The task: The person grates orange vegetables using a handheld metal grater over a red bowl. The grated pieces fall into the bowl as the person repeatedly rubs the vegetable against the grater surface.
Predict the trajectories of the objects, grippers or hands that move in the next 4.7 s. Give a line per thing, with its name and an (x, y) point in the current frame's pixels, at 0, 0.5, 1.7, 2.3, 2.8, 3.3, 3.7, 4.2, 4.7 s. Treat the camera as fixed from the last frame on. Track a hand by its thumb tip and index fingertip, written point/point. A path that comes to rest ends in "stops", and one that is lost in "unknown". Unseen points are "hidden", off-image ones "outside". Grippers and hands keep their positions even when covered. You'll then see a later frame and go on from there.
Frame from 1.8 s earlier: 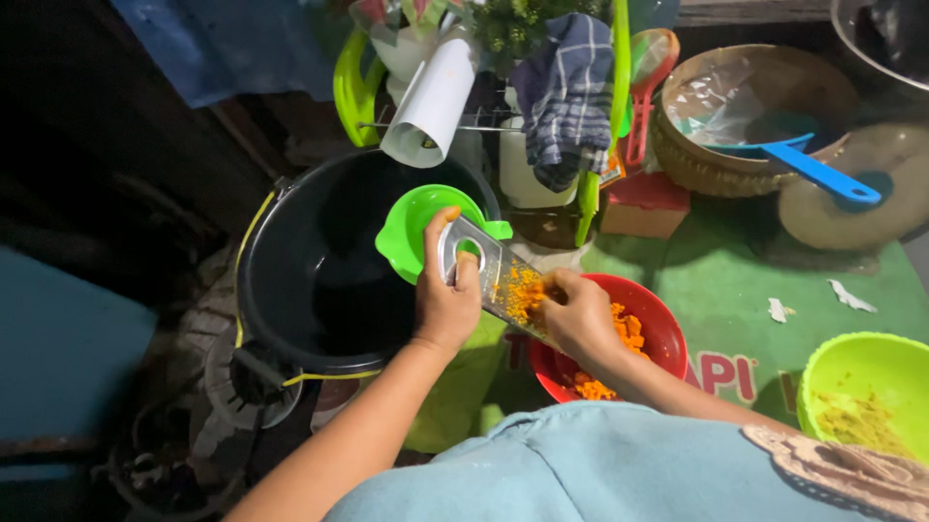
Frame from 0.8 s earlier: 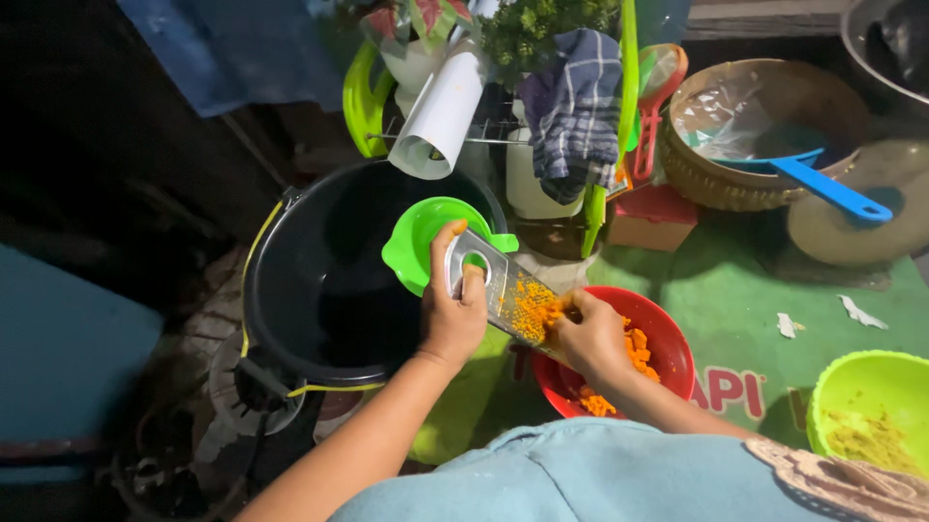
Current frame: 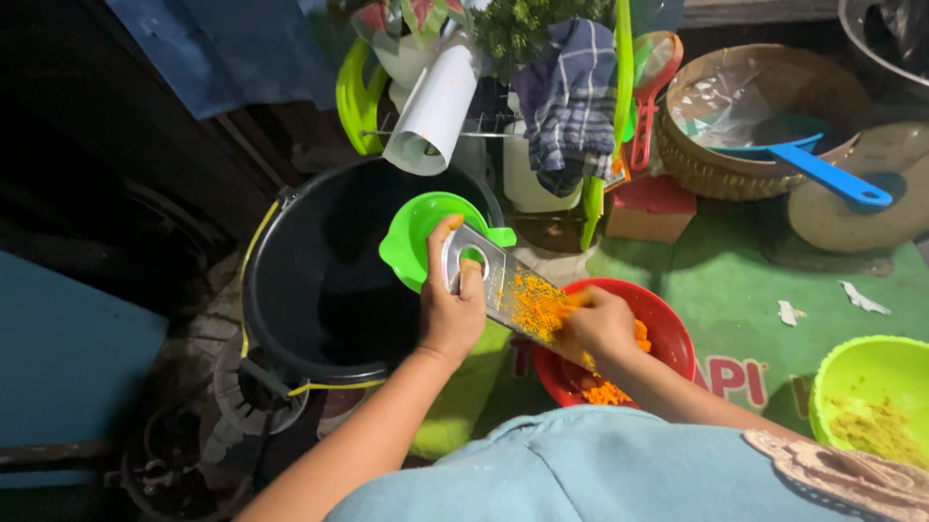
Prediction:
orange turmeric piece: (570, 304) (580, 311) (563, 307) (595, 324) stops
right hand: (565, 313)/(563, 308) (578, 319)/(572, 312) (559, 318)/(555, 312) (596, 331)/(588, 325) (591, 324)/(586, 315) (595, 326)/(587, 316) (593, 329)/(591, 327) (594, 329)/(590, 325) (596, 326)/(590, 319)

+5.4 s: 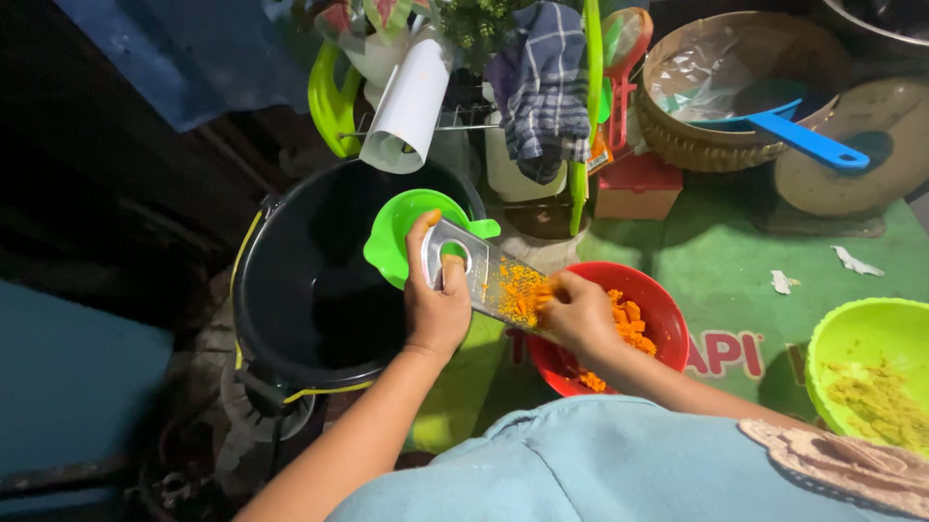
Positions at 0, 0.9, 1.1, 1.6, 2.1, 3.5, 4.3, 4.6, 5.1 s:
orange turmeric piece: (543, 293) (527, 295) (589, 316) (562, 293) (584, 301) (582, 312) (584, 313) (531, 290) (529, 289)
right hand: (550, 308)/(548, 303) (532, 302)/(530, 292) (580, 324)/(581, 315) (564, 301)/(554, 289) (583, 312)/(580, 303) (580, 315)/(574, 308) (594, 320)/(582, 306) (546, 299)/(537, 288) (541, 300)/(537, 291)

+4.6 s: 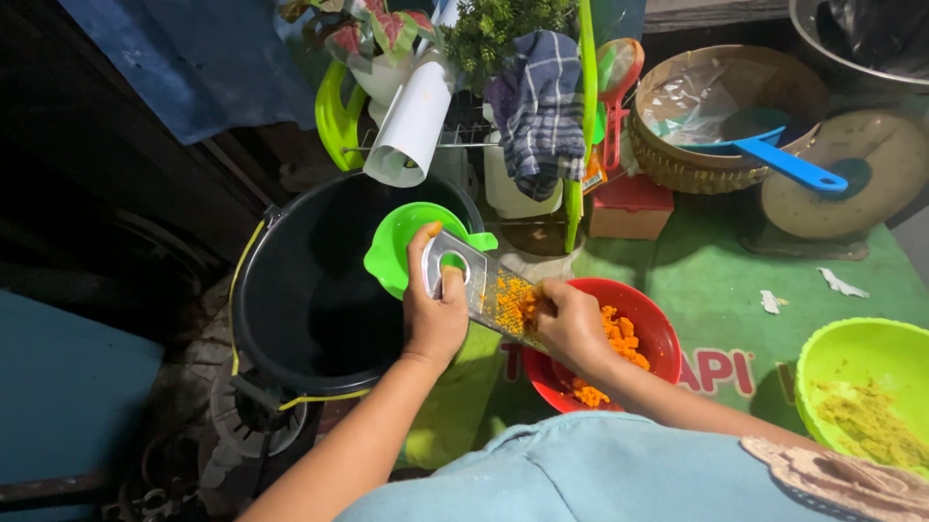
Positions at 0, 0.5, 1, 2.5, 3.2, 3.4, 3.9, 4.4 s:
orange turmeric piece: (531, 302) (529, 300) (536, 305) (569, 311) (562, 314) (564, 319) (556, 312) (567, 316)
right hand: (545, 311)/(537, 300) (541, 312)/(536, 302) (549, 314)/(540, 303) (584, 324)/(571, 306) (570, 318)/(569, 308) (559, 326)/(567, 316) (552, 326)/(558, 318) (566, 321)/(564, 317)

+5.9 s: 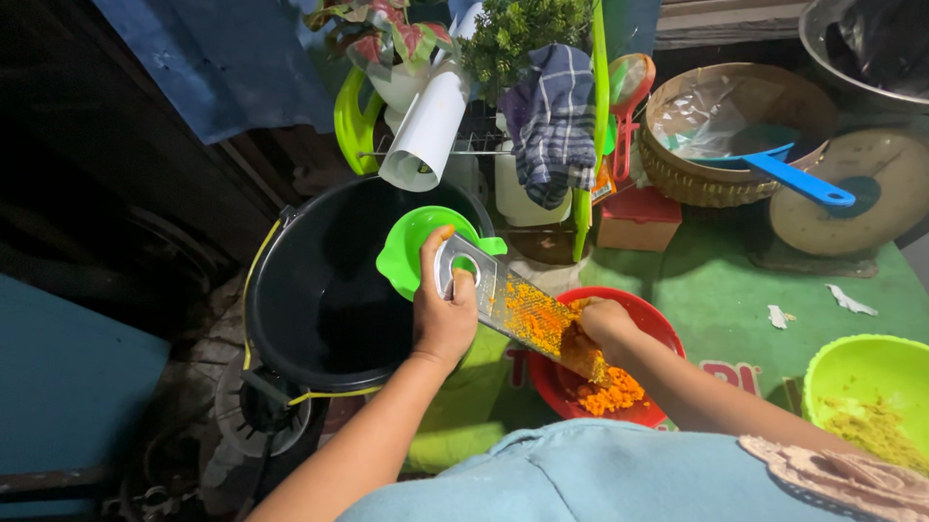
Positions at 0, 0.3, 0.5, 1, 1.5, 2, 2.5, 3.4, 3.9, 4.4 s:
orange turmeric piece: (579, 309) (571, 299) (558, 294) (541, 300) (530, 301) (527, 302) (622, 320) hidden hidden hidden
right hand: (584, 314)/(566, 312) (576, 310)/(567, 300) (566, 298)/(558, 287) (549, 305)/(549, 292) (544, 309)/(532, 297) (540, 321)/(529, 307) (626, 328)/(618, 315) (621, 401)/(619, 394) (622, 374)/(618, 371) (598, 394)/(604, 384)

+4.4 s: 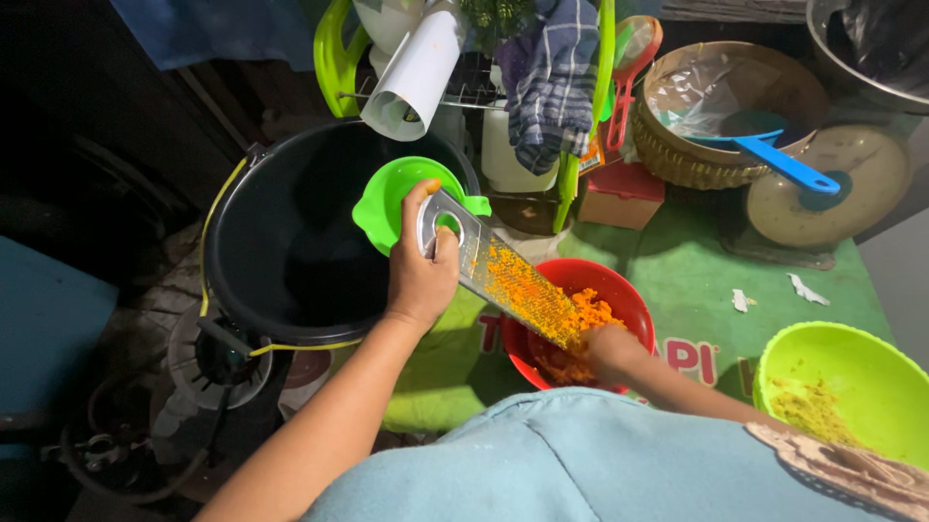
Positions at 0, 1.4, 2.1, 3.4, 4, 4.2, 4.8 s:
flat metal grater: (498, 274) (495, 277) (495, 277) (476, 269) (500, 279) stops
orange turmeric piece: (586, 339) (525, 278) (553, 286) (546, 273) (572, 306) (532, 273) (527, 271)
left hand: (442, 230)/(433, 186) (441, 233)/(431, 187) (442, 234)/(431, 188) (440, 231)/(437, 195) (456, 233)/(456, 209) (466, 239)/(456, 228) (455, 240)/(454, 228)
right hand: (573, 363)/(579, 354) (529, 289)/(529, 284) (545, 295)/(545, 290) (542, 277)/(538, 270) (572, 304)/(570, 298) (535, 287)/(534, 283) (524, 284)/(523, 280)

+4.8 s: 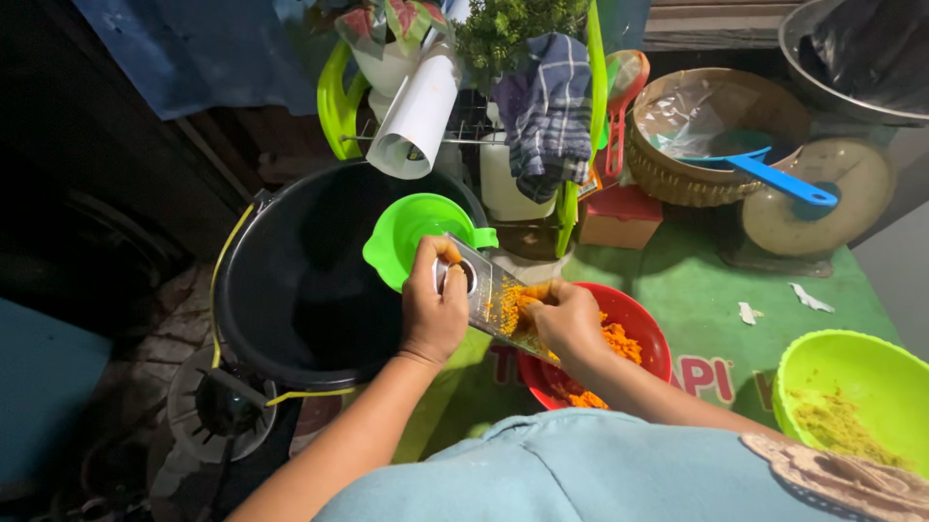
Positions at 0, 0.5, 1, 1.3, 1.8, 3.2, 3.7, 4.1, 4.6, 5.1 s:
orange turmeric piece: (530, 294) (531, 291) (531, 296) (580, 332) (578, 331) (542, 304) (534, 302) (547, 308) (554, 308) (546, 289)
right hand: (527, 308)/(526, 303) (531, 305)/(529, 301) (533, 307)/(529, 303) (582, 326)/(579, 322) (578, 329)/(572, 329) (536, 319)/(534, 313) (531, 322)/(527, 312) (545, 318)/(539, 312) (553, 319)/(547, 311) (542, 296)/(541, 290)

